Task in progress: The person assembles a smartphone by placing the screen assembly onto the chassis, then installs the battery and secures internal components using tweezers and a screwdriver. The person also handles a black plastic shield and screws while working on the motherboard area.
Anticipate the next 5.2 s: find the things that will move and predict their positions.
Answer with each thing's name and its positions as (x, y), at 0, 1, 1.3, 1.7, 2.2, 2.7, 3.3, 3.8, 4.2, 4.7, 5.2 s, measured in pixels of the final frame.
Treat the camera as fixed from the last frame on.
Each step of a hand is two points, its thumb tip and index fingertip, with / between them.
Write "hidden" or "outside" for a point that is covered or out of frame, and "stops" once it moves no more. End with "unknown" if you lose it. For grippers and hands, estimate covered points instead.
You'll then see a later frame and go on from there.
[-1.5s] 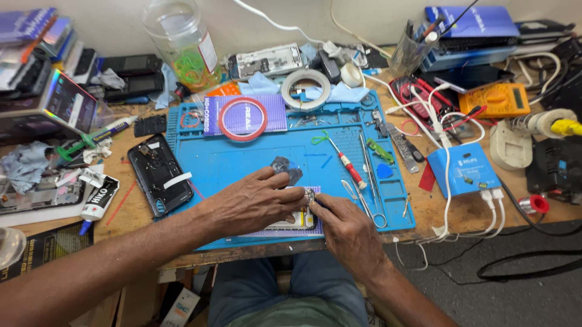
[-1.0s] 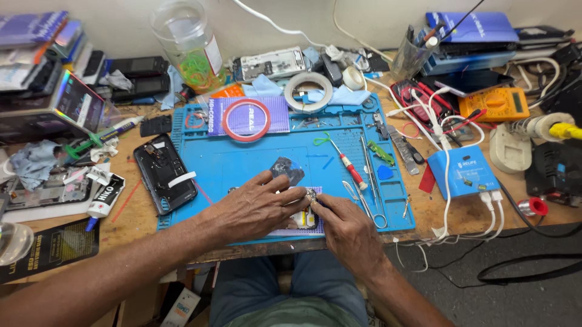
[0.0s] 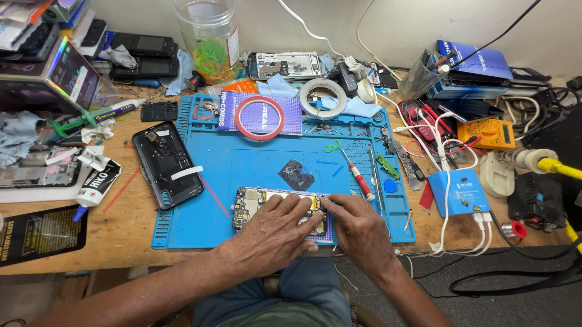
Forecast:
metal tweezers: (375, 174) (375, 174) (375, 174) (375, 174) (375, 174) (375, 174) (375, 174) (375, 171) (418, 150) (367, 224) (359, 227)
right hand: (336, 217)/(325, 199) (319, 194)/(322, 192) (323, 200)/(322, 194) (323, 195)/(320, 192) (318, 194)/(320, 190) (305, 190)/(307, 188) (375, 184)/(376, 179) (379, 183)/(388, 185) (395, 171)/(387, 164) (332, 209)/(333, 198) (328, 213)/(329, 201)

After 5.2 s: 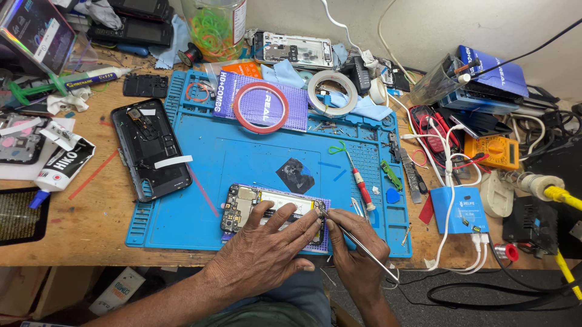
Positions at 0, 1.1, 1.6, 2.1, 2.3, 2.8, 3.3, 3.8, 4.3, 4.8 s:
metal tweezers: (364, 248) (359, 247) (352, 250) (359, 246) (358, 244) (360, 238) (355, 199) (335, 181) (297, 175) (290, 171)
right hand: (328, 225)/(331, 213) (328, 223)/(332, 209) (327, 224)/(331, 212) (331, 221)/(333, 208) (329, 221)/(331, 208) (329, 218)/(331, 207) (329, 201)/(330, 194) (321, 195)/(321, 187) (309, 190)/(312, 184) (307, 191)/(309, 178)

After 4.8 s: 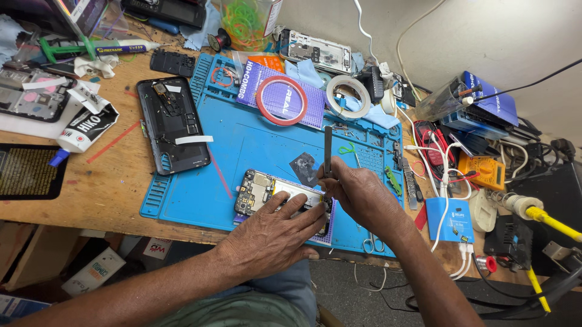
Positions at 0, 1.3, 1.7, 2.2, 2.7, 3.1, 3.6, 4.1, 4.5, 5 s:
opened smartphone chassis with battery: (283, 204) (281, 204) (276, 204) (294, 213) (292, 214) (291, 215) (288, 214) (289, 215) (288, 216) (291, 220)
metal tweezers: (327, 158) (304, 157) (277, 146) (374, 149) (362, 195) (355, 215) stops
left hand: (314, 260)/(321, 217) (314, 261)/(322, 219) (314, 264)/(316, 225) (278, 213)/(304, 184) (259, 238)/(268, 186) (261, 239)/(266, 192) (259, 237)/(264, 188) (262, 238)/(264, 190) (260, 239)/(265, 190) (254, 248)/(268, 192)
right hand: (323, 186)/(325, 173) (305, 181)/(308, 169) (279, 170)/(284, 163) (343, 165)/(343, 157) (358, 213)/(367, 195) (288, 186)/(288, 183) (284, 186)/(284, 184) (284, 185)/(283, 182) (287, 185)/(288, 183) (286, 185)/(283, 182)

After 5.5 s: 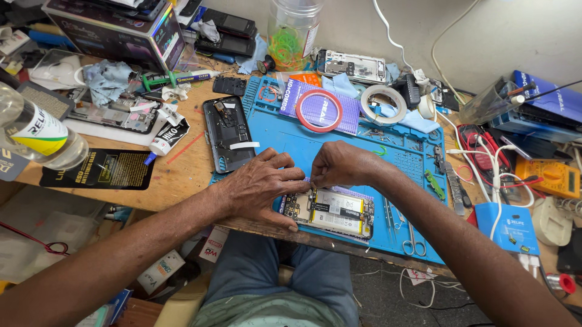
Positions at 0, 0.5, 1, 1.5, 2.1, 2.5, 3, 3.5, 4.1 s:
left hand: (292, 233)/(304, 187) (296, 232)/(304, 188) (294, 232)/(302, 189) (293, 233)/(299, 191) (295, 235)/(307, 187) (297, 236)/(308, 187) (296, 232)/(310, 182) (295, 230)/(308, 182) (345, 238)/(367, 195)
right hand: (319, 186)/(319, 183) (318, 186)/(320, 183) (317, 184)/(320, 183) (318, 185)/(321, 183) (324, 182)/(322, 182) (325, 180)/(325, 181) (336, 184)/(336, 182) (371, 194)/(368, 188) (375, 229)/(377, 209)

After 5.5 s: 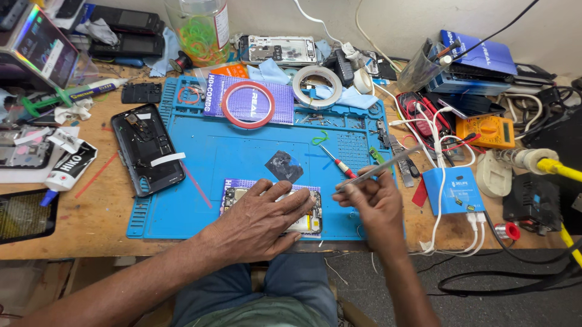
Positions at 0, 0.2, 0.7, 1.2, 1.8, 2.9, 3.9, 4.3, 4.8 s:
opened smartphone chassis with battery: (273, 210) (270, 210) (270, 211) (270, 211) (268, 211) (277, 222) stops
metal tweezers: (380, 167) (371, 180) (363, 184) (359, 187) (359, 190) (340, 178) (353, 201) stops
small black plastic shield: (134, 122) (134, 122) (134, 122) (134, 122) (134, 122) (134, 122) (152, 117) (218, 137) (237, 62)
left hand: (294, 239)/(309, 200) (294, 240)/(307, 200) (292, 240)/(305, 202) (292, 240)/(305, 202) (291, 239)/(304, 201) (253, 227)/(268, 191) (144, 132)/(149, 117) (201, 144)/(210, 129) (223, 53)/(232, 49)
right hand: (350, 187)/(356, 175) (336, 192)/(344, 181) (331, 196)/(340, 185) (327, 197)/(336, 188) (328, 199)/(337, 190) (344, 200)/(350, 170) (319, 197)/(323, 178) (430, 146)/(432, 134) (419, 163)/(421, 149)

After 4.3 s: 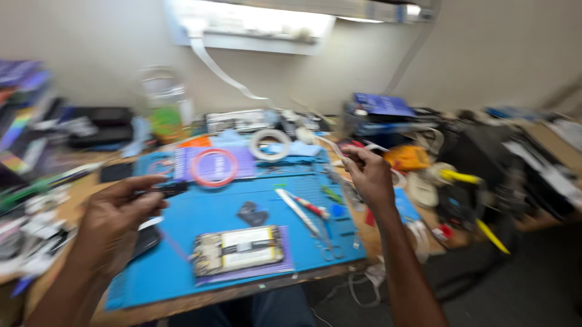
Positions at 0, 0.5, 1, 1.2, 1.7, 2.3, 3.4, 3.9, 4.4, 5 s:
opened smartphone chassis with battery: (238, 252) (238, 252) (238, 252) (238, 252) (238, 252) (238, 252) (238, 252) (238, 252) (244, 240) (232, 242)
small black plastic shield: (167, 189) (174, 128) (169, 173) (225, 168) (230, 174) hidden hidden hidden (279, 233) (275, 230)
left hand: (153, 198)/(160, 184) (160, 123)/(167, 119) (159, 159)/(169, 148) (212, 161)/(228, 154) (222, 168)/(240, 155) (238, 245)/(263, 223) unknown
right hand: (342, 160)/(342, 151) (340, 175)/(339, 164) (312, 164)/(310, 155) (270, 183)/(266, 175) (238, 171)/(233, 177) (356, 190)/(327, 195) (481, 218)/(457, 217) (454, 229)/(443, 227) (326, 246)/(324, 211) (283, 252)/(278, 202)

